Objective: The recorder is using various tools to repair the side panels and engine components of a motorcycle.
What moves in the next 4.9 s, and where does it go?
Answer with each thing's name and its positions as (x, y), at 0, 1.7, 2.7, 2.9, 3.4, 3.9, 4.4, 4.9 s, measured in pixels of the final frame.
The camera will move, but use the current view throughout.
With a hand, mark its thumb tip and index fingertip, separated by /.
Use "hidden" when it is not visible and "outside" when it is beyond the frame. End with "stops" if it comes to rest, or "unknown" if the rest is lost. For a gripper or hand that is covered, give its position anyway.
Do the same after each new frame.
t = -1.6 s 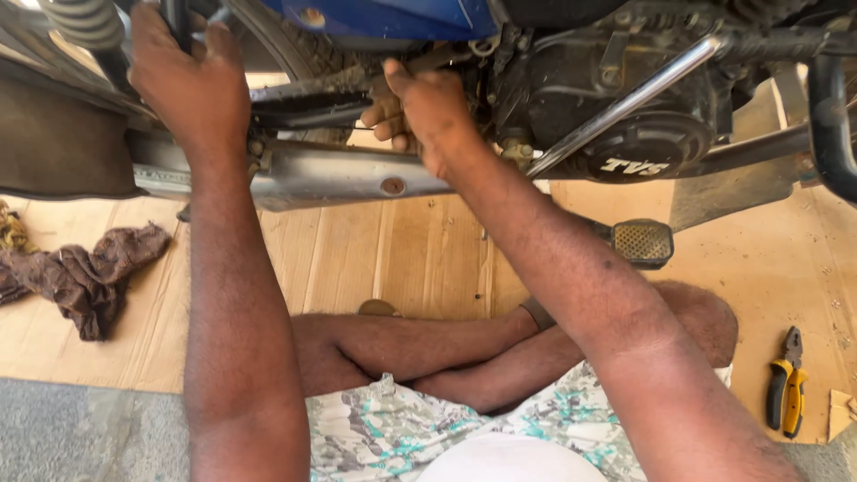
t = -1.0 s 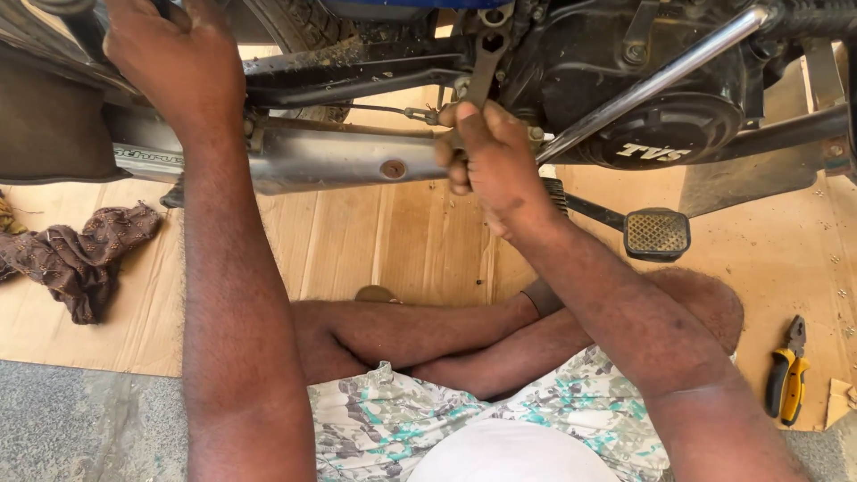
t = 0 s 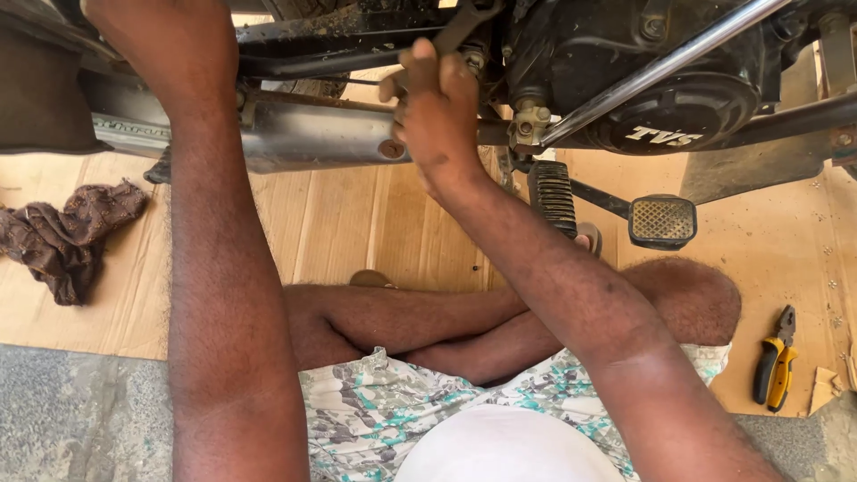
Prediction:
flat metal wrench: (445, 40) (499, 63) (468, 54) (468, 48) (465, 30) (459, 51) (468, 49) (456, 37)
yellow and black pliers: (778, 353) (778, 353) (778, 353) (778, 353) (778, 353) (778, 353) (778, 353) (772, 333)
right hand: (423, 44)/(407, 71) (529, 46)/(501, 94) (449, 65)/(433, 90) (454, 62)/(434, 94) (453, 71)/(442, 112) outside (747, 367)/(820, 395) (779, 342)/(787, 366)

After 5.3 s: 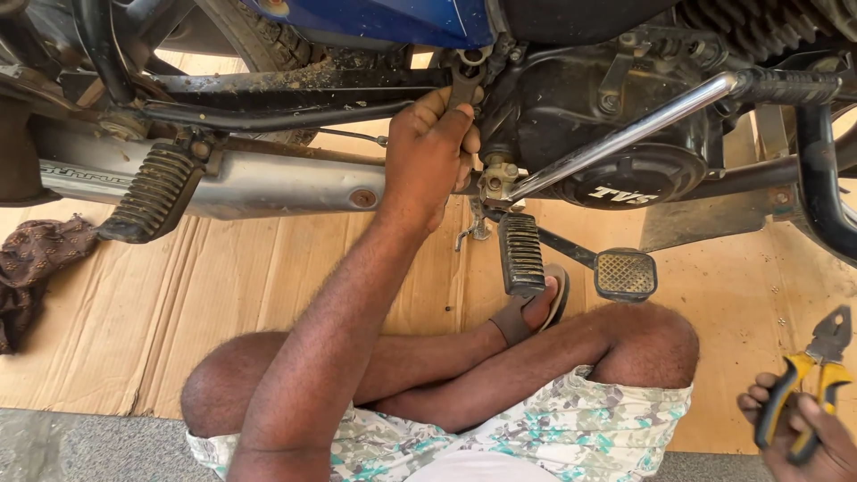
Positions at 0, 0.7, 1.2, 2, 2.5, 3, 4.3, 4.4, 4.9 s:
yellow and black pliers: (809, 375) (525, 263) (505, 161) (504, 144) (493, 143) (485, 141) (510, 144) (506, 143) (499, 135)
left hand: (467, 110)/(483, 100) (466, 114)/(484, 99) (461, 102)/(476, 97) (447, 105)/(471, 98) (446, 96)/(461, 99) (445, 101)/(465, 97) (455, 110)/(470, 131) (451, 110)/(466, 132) (455, 107)/(473, 120)
right hand: (818, 404)/(796, 421) (536, 332)/(524, 277) (543, 203)/(489, 178) (554, 148)/(483, 142) (540, 144)/(476, 119) (513, 165)/(456, 142) (551, 134)/(485, 144) (550, 131)/(486, 145) (539, 131)/(501, 188)

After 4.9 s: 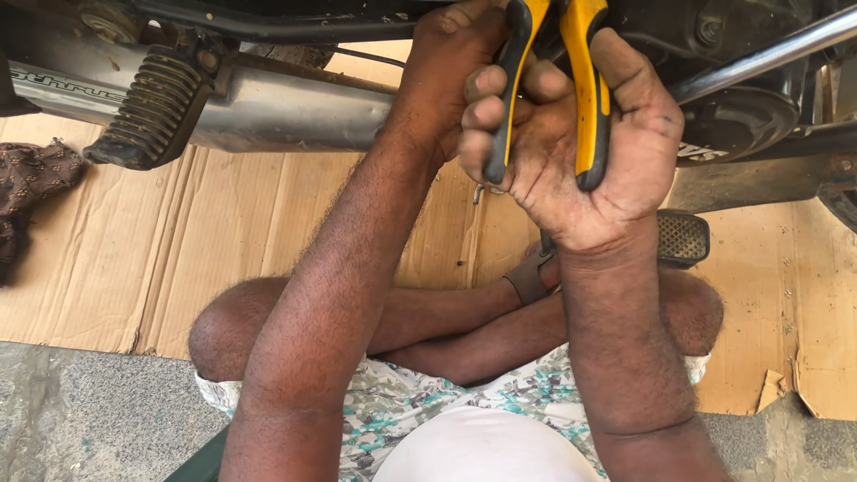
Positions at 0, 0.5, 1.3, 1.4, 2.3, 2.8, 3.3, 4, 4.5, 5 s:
flat metal wrench: hidden hidden outside outside (519, 30) (500, 36) (513, 32) hidden hidden outside
yellow and black pliers: (554, 47) (570, 53) (558, 56) (556, 95) (635, 147) (585, 130) (566, 49) (545, 20) (535, 28) (588, 4)
left hand: (504, 5)/(523, 25) outside/(521, 16) outside/(499, 1) outside/(500, 5) (514, 2)/outside outside outside/(530, 1) (484, 38)/outside (513, 13)/outside outside
right hand: (616, 39)/(566, 106) (639, 35)/(604, 136) (607, 94)/(525, 97) (609, 146)/(516, 115) (704, 237)/(618, 200) (649, 217)/(561, 179) (632, 104)/(525, 79) (603, 25)/(545, 34) (598, 39)/(556, 76) (662, 9)/(621, 61)

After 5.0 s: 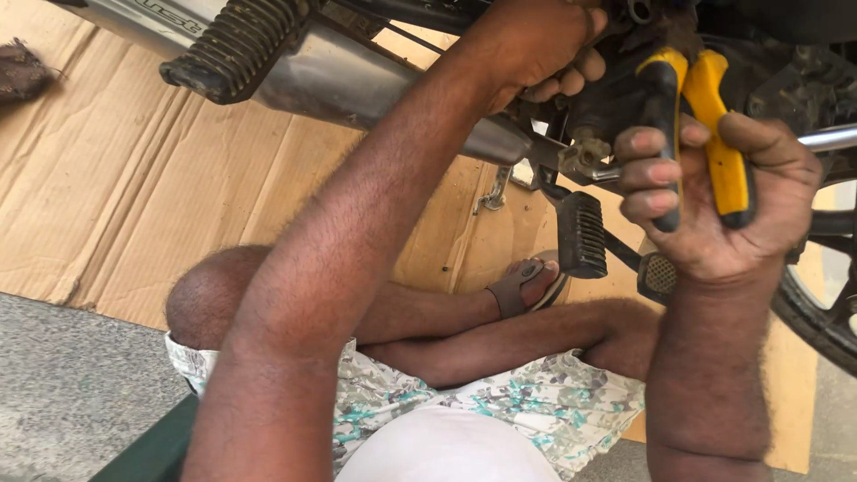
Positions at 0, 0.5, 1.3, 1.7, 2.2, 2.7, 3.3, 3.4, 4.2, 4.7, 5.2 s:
flat metal wrench: (609, 29) (594, 32) (589, 58) (595, 56) (591, 11) (595, 13) (599, 8) (590, 7) (570, 19) (585, 1) outside
yellow and black pliers: (688, 100) (681, 97) (662, 104) (664, 97) (674, 92) (673, 93) (668, 91) (667, 89) (602, 84) stops
left hand: (595, 19)/(602, 35) (580, 48)/(593, 22) (580, 75)/(591, 47) (580, 68)/(591, 37) (573, 32)/(566, 20) (567, 52)/(560, 38) (581, 26)/(562, 24) (583, 27)/(558, 14) (544, 33)/outside (564, 23)/outside (571, 16)/outside
right hand: (743, 123)/(709, 153) (742, 114)/(697, 140) (719, 130)/(674, 144) (721, 123)/(677, 143) (734, 123)/(692, 144) (730, 126)/(688, 143) (721, 129)/(680, 145) (716, 133)/(680, 146) (643, 114)/(571, 86) (652, 123)/(568, 92) (635, 112)/(563, 100)

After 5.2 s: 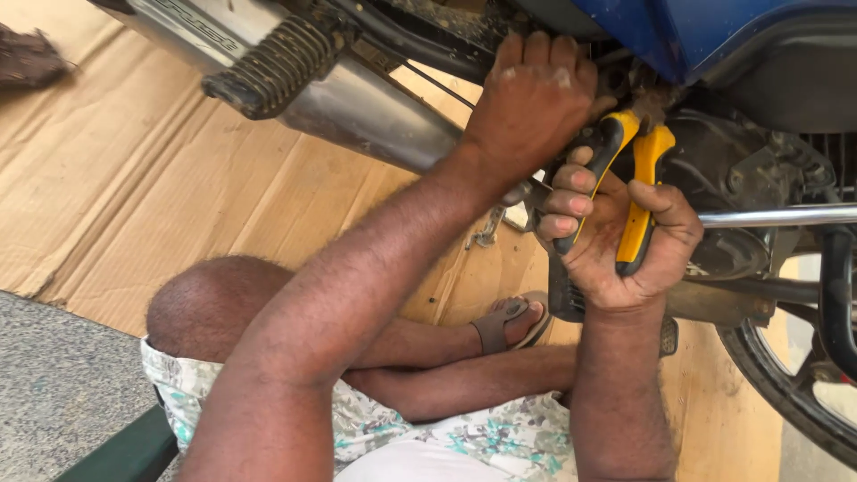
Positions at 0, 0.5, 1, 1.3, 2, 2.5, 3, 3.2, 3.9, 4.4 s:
flat metal wrench: (603, 78) (605, 73) (595, 83) (606, 91) (610, 112) (608, 99) (606, 81) (604, 87) (593, 68) (594, 83)
yellow and black pliers: (629, 158) (623, 151) (665, 151) (678, 153) (660, 159) (652, 152) (662, 153) (668, 150) (681, 150) (642, 208)
left hand: (594, 91)/(566, 64) (591, 96)/(563, 93) (584, 93)/(589, 82) (591, 88)/(600, 79) (605, 93)/(626, 85) (605, 107)/(616, 82) (599, 86)/(609, 101) (591, 106)/(595, 90) (592, 42)/(599, 69) (593, 61)/(601, 76)
right hand: (653, 188)/(588, 167) (650, 189)/(582, 165) (709, 186)/(638, 176) (725, 182)/(652, 179) (700, 188)/(635, 185) (693, 176)/(626, 168) (711, 180)/(635, 180) (718, 179)/(637, 177) (724, 183)/(655, 180) (652, 252)/(595, 217)

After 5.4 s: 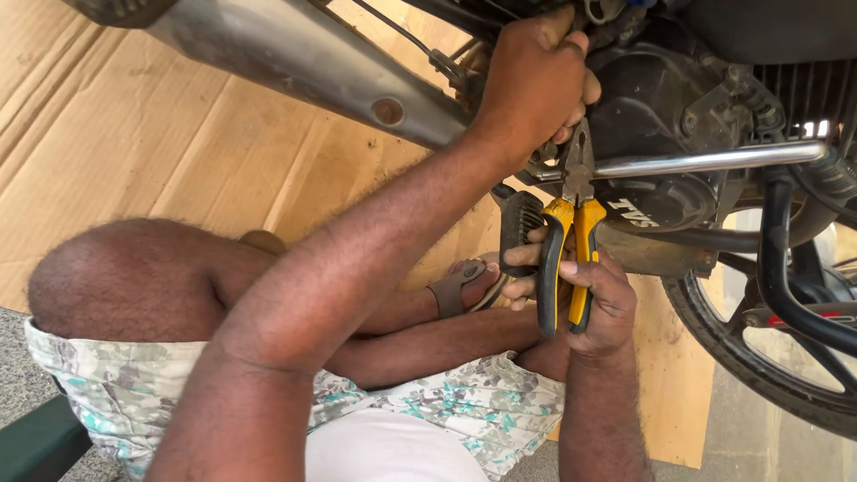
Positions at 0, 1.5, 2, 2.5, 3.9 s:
flat metal wrench: (578, 27) hidden hidden hidden (603, 80)
yellow and black pliers: (573, 225) (577, 224) (579, 226) (577, 224) (603, 257)
right hand: (574, 268)/(538, 233) (580, 264)/(548, 239) (581, 269)/(550, 240) (581, 267)/(549, 239) (601, 304)/(581, 267)

